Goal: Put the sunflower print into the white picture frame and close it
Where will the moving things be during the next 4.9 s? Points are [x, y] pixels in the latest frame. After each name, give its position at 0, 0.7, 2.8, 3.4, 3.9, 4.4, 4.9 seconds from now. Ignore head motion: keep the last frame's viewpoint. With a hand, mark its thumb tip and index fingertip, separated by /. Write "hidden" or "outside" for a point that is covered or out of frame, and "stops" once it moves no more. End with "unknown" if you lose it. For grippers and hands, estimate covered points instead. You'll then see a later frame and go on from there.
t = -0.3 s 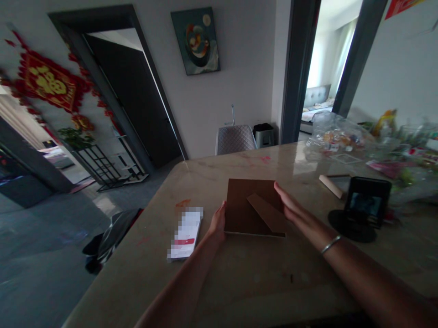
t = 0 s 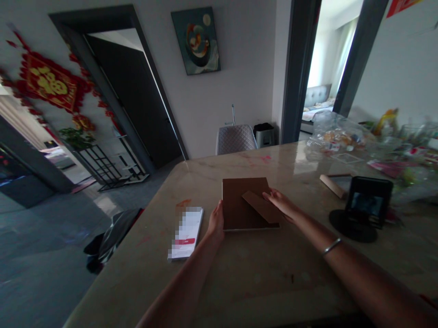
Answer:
brown backing board with stand: [248, 203] [245, 205] [287, 186] stops
left hand: [222, 200]/[227, 198] [220, 202]/[226, 199] [227, 209]/[223, 200] [237, 215]/[228, 202] [241, 219]/[231, 203] stops

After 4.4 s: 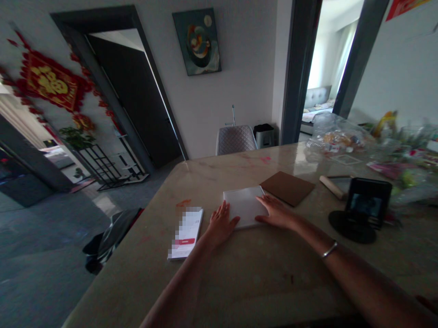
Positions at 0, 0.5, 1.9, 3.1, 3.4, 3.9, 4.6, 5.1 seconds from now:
sunflower print: [246, 206] [245, 204] [244, 204] [243, 201] [243, 194] [253, 185] [246, 202] [248, 202]
right hand: [254, 220]/[257, 197] [254, 219]/[255, 199] [250, 209]/[248, 200] [255, 209]/[249, 203] [264, 193]/[260, 189] [261, 196]/[262, 197] [266, 193]/[264, 204] [267, 201]/[271, 207]

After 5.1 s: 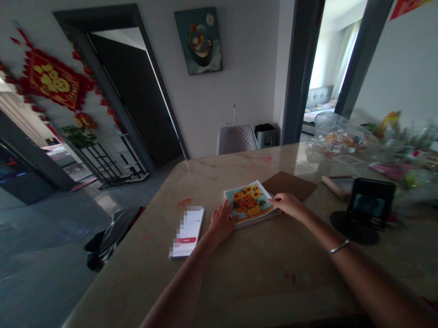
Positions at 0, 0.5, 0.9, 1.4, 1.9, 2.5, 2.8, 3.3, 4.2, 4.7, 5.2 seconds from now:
brown backing board with stand: [289, 187] [289, 187] [289, 187] [289, 187] [289, 186] [290, 181] [278, 166] [255, 200] [253, 206] stops
right hand: [269, 200]/[273, 207] [268, 204]/[276, 212] [271, 202]/[274, 204] [271, 202]/[263, 197] [279, 199]/[282, 190] [285, 188]/[283, 187] [298, 178]/[295, 169] [277, 187]/[271, 185] [270, 197]/[263, 191] stops

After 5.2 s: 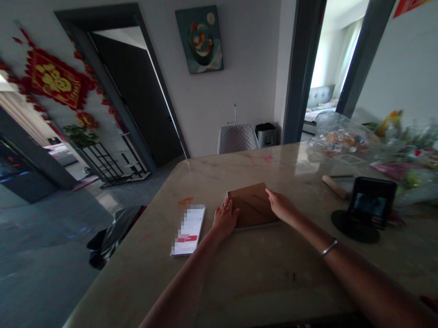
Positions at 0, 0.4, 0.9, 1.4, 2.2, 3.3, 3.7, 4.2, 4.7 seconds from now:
white picture frame: [252, 208] [251, 207] [251, 207] [251, 207] [252, 205] [251, 205] [251, 204] [244, 201] [249, 206]
brown backing board with stand: [252, 205] [251, 205] [251, 207] [251, 206] [252, 204] [251, 205] [251, 203] [245, 199] hidden
left hand: [237, 209]/[231, 201] [238, 210]/[231, 201] [237, 211]/[231, 201] [237, 209]/[232, 200] [237, 208]/[231, 195] [225, 207]/[221, 187] [231, 209]/[227, 198] [225, 194]/[235, 192] [253, 213]/[254, 202]
right hand: [270, 198]/[265, 189] [273, 200]/[265, 190] [269, 201]/[264, 197] [268, 200]/[263, 194] [270, 198]/[267, 186] [276, 196]/[273, 177] [274, 201]/[268, 186] [263, 203]/[257, 194] [261, 202]/[255, 204]

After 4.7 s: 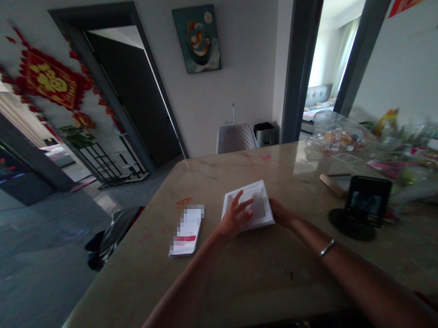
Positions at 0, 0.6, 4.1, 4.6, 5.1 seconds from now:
white picture frame: [247, 206] [240, 212] [246, 211] [252, 208] [251, 206]
sunflower print: [247, 206] [240, 212] hidden hidden hidden
left hand: [250, 213]/[252, 202] [230, 205]/[223, 196] unknown
right hand: [258, 201]/[253, 204] [258, 209]/[255, 194] [253, 216]/[251, 199] unknown

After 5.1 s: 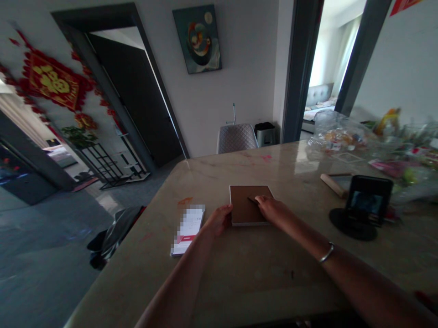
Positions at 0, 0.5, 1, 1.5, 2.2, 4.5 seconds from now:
white picture frame: [252, 206] [252, 205] [251, 206] [252, 205] [252, 206] [248, 217]
left hand: [234, 205]/[240, 205] [233, 205]/[239, 202] [235, 206]/[241, 204] [238, 217]/[240, 200] [239, 215]/[233, 194] [235, 212]/[235, 203]

